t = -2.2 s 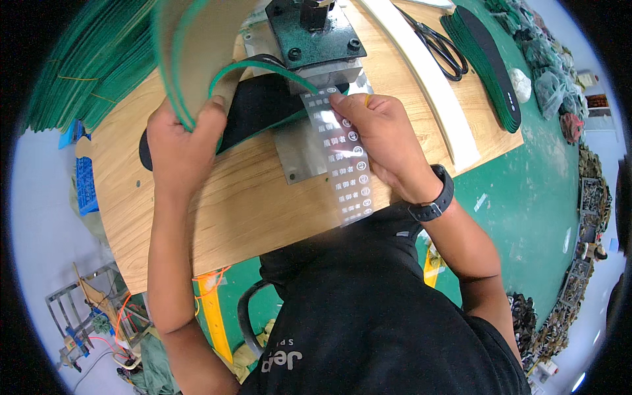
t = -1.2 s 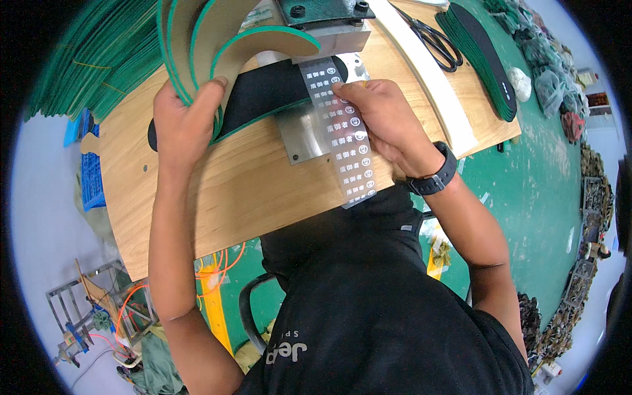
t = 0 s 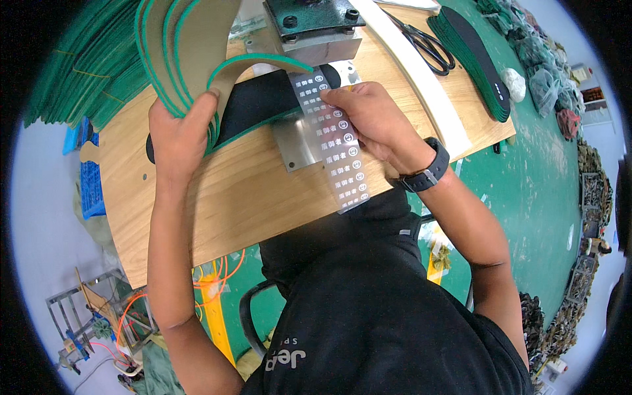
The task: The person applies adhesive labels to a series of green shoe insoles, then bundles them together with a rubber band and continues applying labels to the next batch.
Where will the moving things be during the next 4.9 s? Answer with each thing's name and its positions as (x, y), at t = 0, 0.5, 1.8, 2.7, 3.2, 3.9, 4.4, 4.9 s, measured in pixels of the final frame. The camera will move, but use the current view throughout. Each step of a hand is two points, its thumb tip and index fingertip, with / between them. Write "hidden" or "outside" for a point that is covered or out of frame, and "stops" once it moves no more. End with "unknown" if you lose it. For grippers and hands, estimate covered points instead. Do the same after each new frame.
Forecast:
stack of black and green insoles: (200, 99) (235, 97) (251, 99) (191, 103) (206, 104) (225, 95) (183, 102) (183, 106)
clear strip of white logo labels: (334, 141) (339, 149) (340, 148) (334, 143) (336, 153) (348, 145) (328, 145) (329, 149)
left hand: (210, 91)/(211, 86) (250, 113)/(234, 76) (252, 115)/(232, 57) (200, 97)/(194, 89) (222, 100)/(210, 83) (234, 114)/(216, 78) (195, 99)/(190, 91) (199, 101)/(192, 98)
right hand: (326, 93)/(324, 112) (328, 93)/(326, 116) (330, 96)/(327, 117) (325, 97)/(326, 117) (324, 96)/(324, 118) (344, 101)/(342, 119) (320, 98)/(324, 118) (318, 97)/(322, 116)

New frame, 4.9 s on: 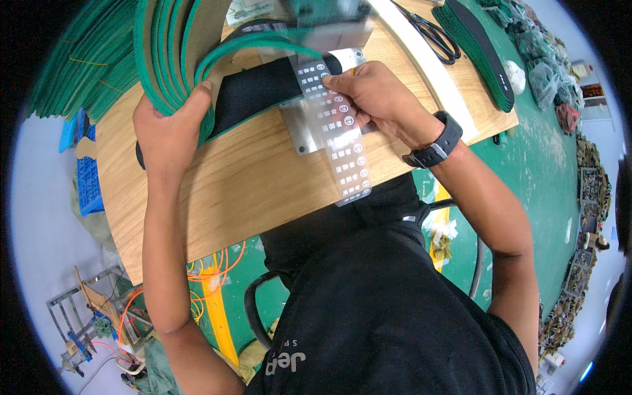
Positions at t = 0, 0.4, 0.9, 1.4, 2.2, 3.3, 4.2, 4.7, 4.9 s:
stack of black and green insoles: (186, 89) (195, 87) (190, 86) (205, 86) (210, 82) (178, 92) (198, 99) (230, 101) (230, 101)
clear strip of white logo labels: (338, 133) (344, 136) (337, 131) (336, 138) (355, 131) (336, 142) (348, 132) (418, 111) (418, 111)
yellow rubber band: (354, 72) (358, 76) (363, 80) (360, 83) hidden (351, 73) (439, 42) (478, 34) (483, 43)
left hand: (203, 83)/(195, 80) (214, 82)/(204, 75) (209, 87)/(201, 85) (231, 93)/(207, 67) (221, 101)/(206, 71) (192, 94)/(182, 85) (209, 116)/(186, 85) outside unknown
right hand: (327, 81)/(330, 100) (331, 80)/(335, 105) (335, 90)/(339, 112) (332, 93)/(339, 114) (347, 77)/(352, 99) (323, 86)/(337, 108) (346, 83)/(347, 98) (446, 19)/(449, 13) (448, 38)/(456, 29)

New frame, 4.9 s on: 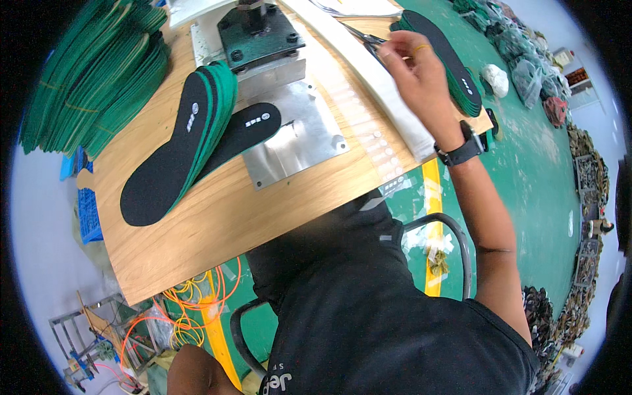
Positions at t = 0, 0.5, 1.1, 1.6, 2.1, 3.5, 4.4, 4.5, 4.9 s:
stack of black and green insoles: (188, 143) (188, 143) (184, 143) (157, 143) (154, 143) (186, 150) (151, 181) (147, 177) (133, 252)
stack of black and green insoles: (446, 59) (446, 59) (446, 59) (446, 59) (446, 59) (446, 59) (436, 61) (457, 55) (104, 247)
yellow rubber band: (421, 47) (379, 69) (413, 92) (428, 96) (451, 96) hidden hidden hidden hidden
right hand: (381, 52)/(392, 40) (341, 85)/(342, 64) (380, 97)/(378, 80) (395, 99)/(393, 81) (423, 90)/(420, 75) (467, 38)/(472, 27) (439, 64)/(458, 50) (456, 56)/(468, 44) (122, 252)/(138, 211)

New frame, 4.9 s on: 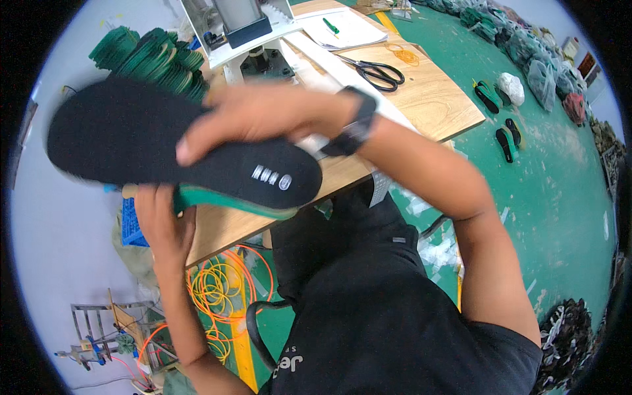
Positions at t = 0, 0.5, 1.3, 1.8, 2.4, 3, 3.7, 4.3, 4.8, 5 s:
stack of black and green insoles: (186, 196) (163, 170) (201, 178) (191, 181) (186, 291) (234, 336) (374, 129) (381, 136) (404, 135) (396, 129)
stack of black and green insoles: (183, 148) (183, 208) (211, 203) (202, 204) (210, 307) (276, 346) (382, 173) (395, 156) (419, 137) (423, 130)
yellow rubber band: hidden hidden hidden (185, 157) (174, 227) (206, 248) (383, 153) (416, 213) (433, 157) (421, 156)
left hand: (181, 202)/(176, 177) (132, 251)/(117, 233) (189, 241)/(153, 213) (193, 230)/(141, 203) (157, 230)/(165, 216) (177, 191)/(174, 181) (354, 214)/(348, 213) (393, 253)/(387, 227) (427, 192)/(366, 114) (422, 184)/(371, 104)
right hand: (201, 135)/(206, 143) (193, 222)/(174, 156) (210, 202)/(175, 156) (210, 205)/(168, 165) (218, 289)/(154, 253) (321, 335)/(219, 293) (402, 193)/(423, 118) (408, 173)/(435, 118) (467, 134)/(491, 120) (461, 183)/(458, 143)

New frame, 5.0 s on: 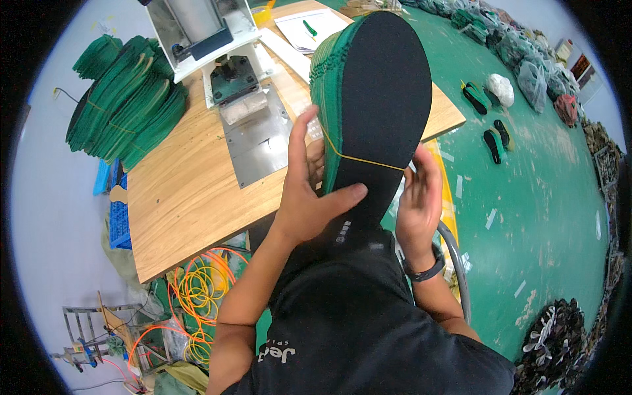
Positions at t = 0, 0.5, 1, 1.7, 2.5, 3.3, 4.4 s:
stack of black and green insoles: (351, 133) (346, 170) (481, 172) (482, 97) stops
stack of black and green insoles: (375, 133) (350, 173) (490, 184) (482, 97) stops
yellow rubber band: (365, 162) (360, 211) (496, 178) hidden hidden hidden hidden
banded bundle of green insoles with tan undersides: (98, 57) (98, 57) (98, 57) (98, 57) (98, 57) (98, 57) (106, 168)
left hand: (367, 191)/(313, 112) (319, 189)/(318, 176) (296, 214)/(302, 207) (459, 243)/(460, 236) (432, 267)/(424, 272) unknown
right hand: (411, 187)/(414, 144) (384, 192)/(372, 158) (512, 176)/(491, 165) (357, 94)/(332, 130) (226, 308)/(205, 269) (256, 189)/(257, 187) (111, 167)/(117, 150)

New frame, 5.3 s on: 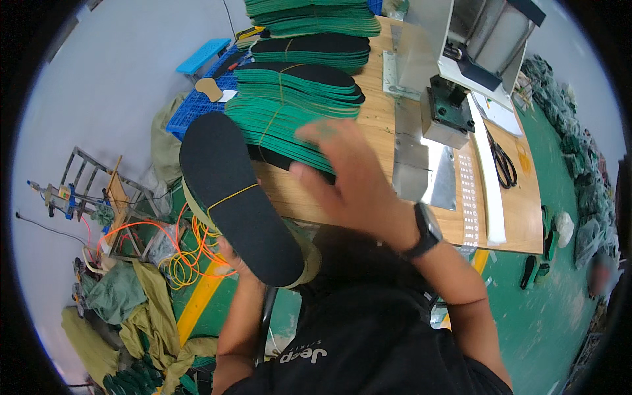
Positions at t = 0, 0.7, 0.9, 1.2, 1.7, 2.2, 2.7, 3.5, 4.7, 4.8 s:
banded bundle of green insoles with tan undersides: (240, 200) (225, 199) (223, 197) (224, 191) (221, 195) (224, 196) (218, 213) (217, 187) (184, 149) (165, 118)
banded bundle of black and green insoles: (276, 130) (276, 130) (276, 130) (276, 130) (276, 130) (276, 130) (265, 145) (275, 89) stops
banded bundle of black and green insoles: (298, 84) (294, 84) (296, 91) (292, 103) (267, 38) (303, 36) stops
stack of green insoles with tan undersides: hidden hidden hidden hidden hidden hidden hidden hidden (274, 233) (293, 252)
left hand: (215, 233)/(242, 190) (208, 228)/(241, 183) (207, 229)/(239, 183) (209, 223)/(233, 178) (203, 225)/(229, 179) (212, 229)/(238, 184) (202, 224)/(229, 187) (223, 188)/(219, 170) (185, 159)/(173, 147) (175, 121)/(161, 108)
right hand: (294, 183)/(300, 139) (268, 85)/(301, 72) (276, 85)/(306, 76) (276, 84)/(287, 98) (273, 41)/outside (285, 64)/(292, 16) (283, 181)/(284, 115) (237, 235)/(247, 152) (319, 269)/(305, 203) (341, 276)/(327, 212)

